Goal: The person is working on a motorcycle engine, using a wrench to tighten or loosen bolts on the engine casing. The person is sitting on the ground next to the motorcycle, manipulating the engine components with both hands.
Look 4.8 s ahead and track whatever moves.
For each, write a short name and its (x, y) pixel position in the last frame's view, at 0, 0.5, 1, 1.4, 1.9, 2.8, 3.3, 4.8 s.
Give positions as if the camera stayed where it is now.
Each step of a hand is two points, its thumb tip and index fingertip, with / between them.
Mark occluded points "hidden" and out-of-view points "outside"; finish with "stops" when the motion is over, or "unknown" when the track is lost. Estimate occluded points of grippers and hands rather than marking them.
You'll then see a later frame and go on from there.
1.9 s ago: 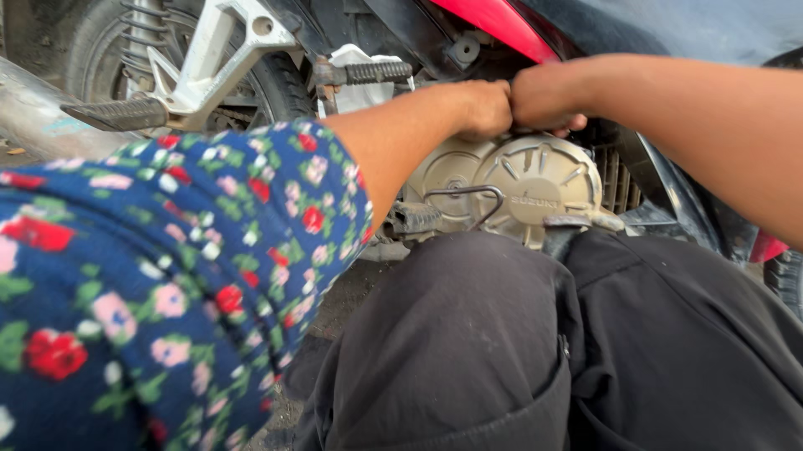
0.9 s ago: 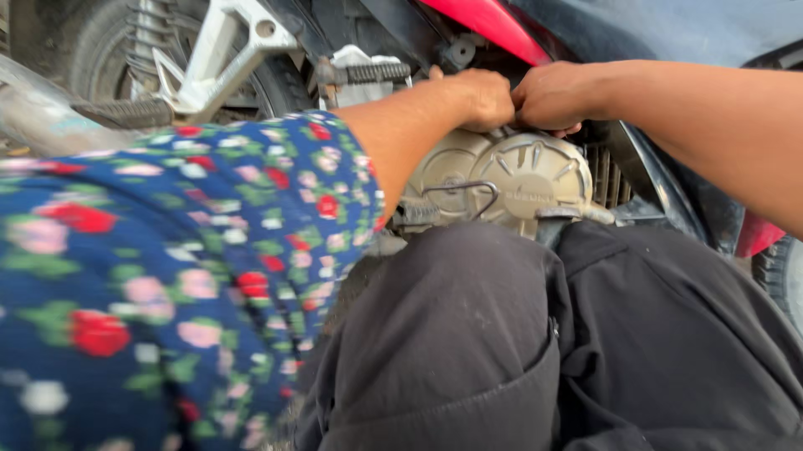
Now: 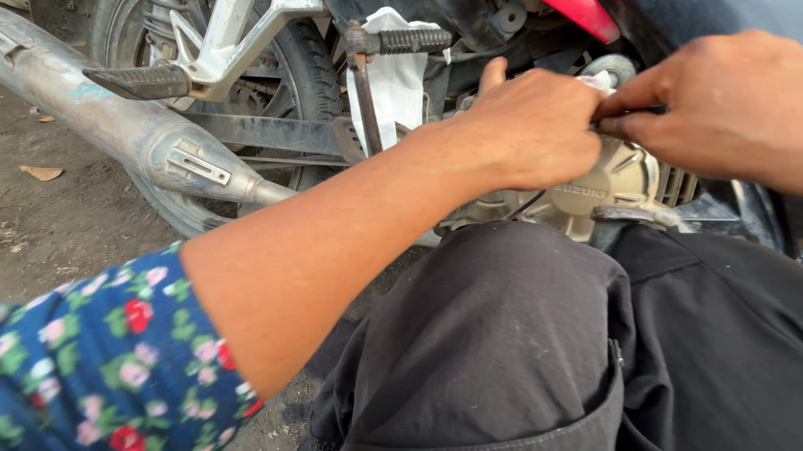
small crumpled white wipe: (597, 84) (609, 93) (622, 101) (635, 115) (615, 109) hidden hidden (559, 106)
left hand: (560, 142)/(592, 130) (570, 150)/(571, 128) (572, 142)/(573, 126) (584, 148)/(595, 133) (582, 138)/(577, 126) (587, 142)/(595, 133) (566, 154)/(583, 138) (531, 140)/(538, 124)
right hand: (619, 124)/(621, 108) (645, 139)/(638, 128) (619, 125)/(619, 125) (631, 135)/(625, 147) (609, 132)/(605, 141) (639, 147)/(630, 142) (612, 121)/(609, 130) (566, 132)/(559, 115)

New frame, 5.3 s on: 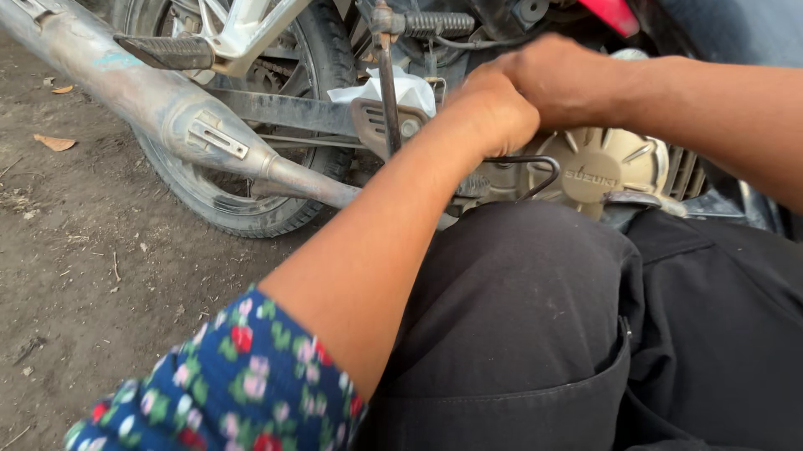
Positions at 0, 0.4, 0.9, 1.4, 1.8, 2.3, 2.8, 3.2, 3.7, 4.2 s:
left hand: (510, 119)/(507, 95) (460, 106)/(463, 96) (444, 111)/(451, 108) (470, 40)/(474, 64) (515, 56)/(482, 68) (590, 70)/(551, 65) (502, 84)/(491, 96) (565, 62)/(548, 70) (535, 75)/(517, 90) (579, 50)/(555, 71)
right hand: (493, 104)/(465, 80) (463, 117)/(474, 107) (440, 127)/(440, 116) (447, 120)/(451, 111) (467, 126)/(467, 121) (506, 133)/(486, 111) (481, 149)/(467, 149) (506, 132)/(480, 113) (495, 149)/(464, 138) (508, 138)/(495, 128)

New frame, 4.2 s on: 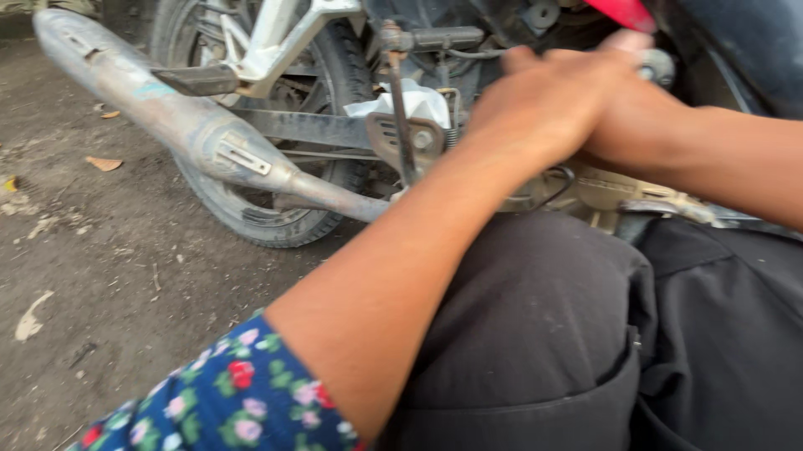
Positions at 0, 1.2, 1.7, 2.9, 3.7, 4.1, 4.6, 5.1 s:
left hand: (627, 38)/(597, 60) (569, 47)/(530, 85) outside/(699, 34) outside/(686, 88) (617, 71)/(623, 54) (648, 117)/(658, 111) (670, 149)/(659, 139) (692, 179)/(674, 138)
right hand: (543, 134)/(529, 123) (518, 136)/(511, 131) (643, 92)/(631, 86) (685, 110)/(680, 113) (684, 103)/(657, 62) (672, 101)/(667, 86) (705, 128)/(703, 137) (707, 122)/(675, 120)

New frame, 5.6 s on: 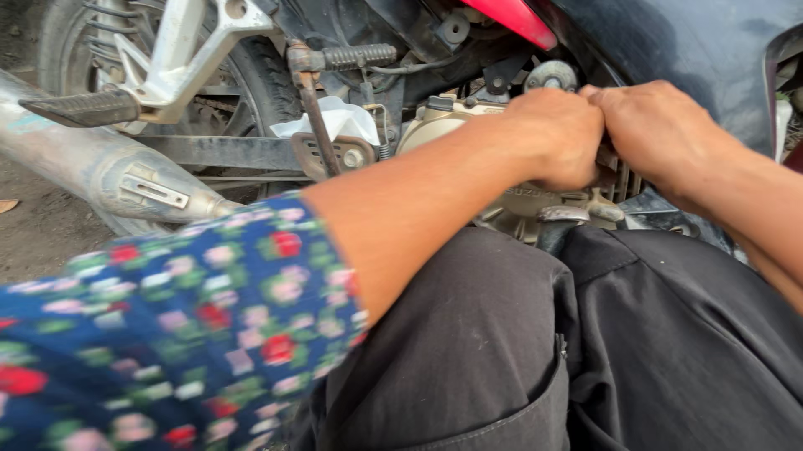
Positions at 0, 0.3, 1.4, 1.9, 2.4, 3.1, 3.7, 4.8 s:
left hand: (605, 179)/(580, 147) (600, 183)/(574, 156) (559, 154)/(551, 149) (590, 161)/(595, 157) (602, 187)/(608, 172) (588, 178)/(582, 167) (588, 177)/(583, 168) (561, 129)/(574, 119)
right hand: (581, 93)/(578, 117) (570, 109)/(564, 101) (553, 94)/(547, 110) (628, 129)/(617, 129) (644, 131)/(609, 139) (631, 137)/(599, 140) (609, 134)/(589, 144) (595, 101)/(589, 122)

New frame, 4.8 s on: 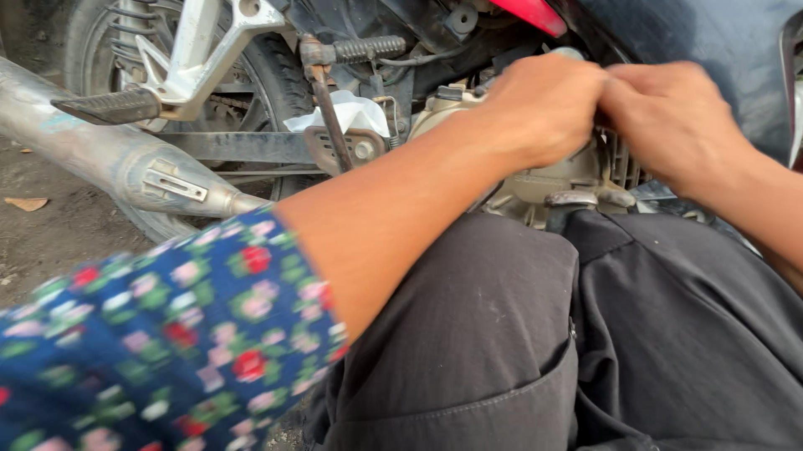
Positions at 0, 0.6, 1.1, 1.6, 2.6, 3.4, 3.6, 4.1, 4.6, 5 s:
small crumpled white wipe: hidden hidden hidden (543, 76) (579, 87) hidden hidden hidden hidden (582, 121)
left hand: (565, 116)/(578, 106) (528, 109)/(533, 100) (564, 163)/(573, 155) (540, 112)/(529, 112) (557, 120)/(549, 118) (545, 122)/(542, 117) (539, 109)/(536, 108) (599, 127)/(591, 117) (604, 131)/(605, 125) (568, 78)/(553, 80)
right hand: (598, 88)/(592, 109) (548, 73)/(535, 73) (606, 127)/(583, 143) (551, 82)/(549, 99) (604, 95)/(595, 113) (586, 91)/(582, 108) (546, 78)/(546, 94) (600, 121)/(603, 107) (652, 115)/(631, 101) (614, 117)/(609, 100)

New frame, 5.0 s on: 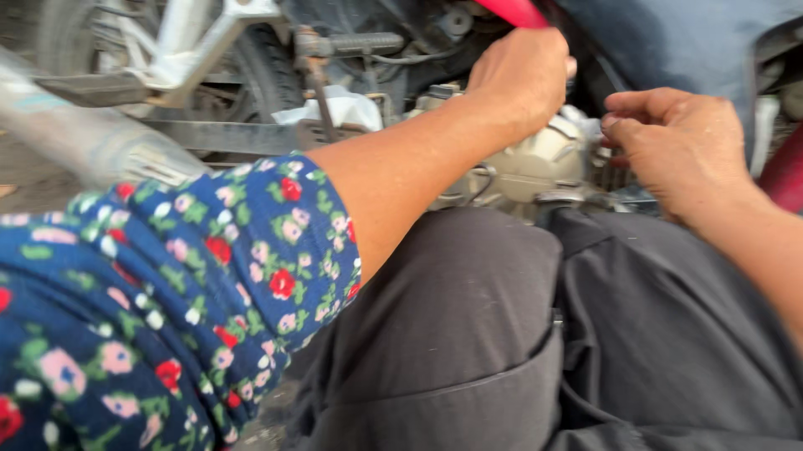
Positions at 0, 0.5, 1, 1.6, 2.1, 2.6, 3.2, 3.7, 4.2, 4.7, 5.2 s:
small crumpled white wipe: (582, 123) (553, 55) hidden hidden hidden hidden hidden hidden (588, 100) hidden hidden
left hand: (568, 81)/(555, 83) (604, 73)/(590, 82) (610, 132)/(621, 117) (621, 147)/(628, 150) (596, 153)/(602, 154) (603, 143)/(609, 144) (604, 150)/(609, 154) (611, 151)/(609, 153) (597, 134)/(564, 132) (549, 133)/(550, 92) (556, 156)/(564, 122)
right hand: (612, 118)/(607, 102) (603, 118)/(605, 124) (628, 157)/(639, 157) (626, 171)/(654, 179) (597, 202)/(583, 199) (622, 198)/(609, 190) (624, 191)/(618, 192) (628, 201)/(615, 198) (629, 95)/(615, 89) (551, 88)/(550, 107) (581, 135)/(574, 125)

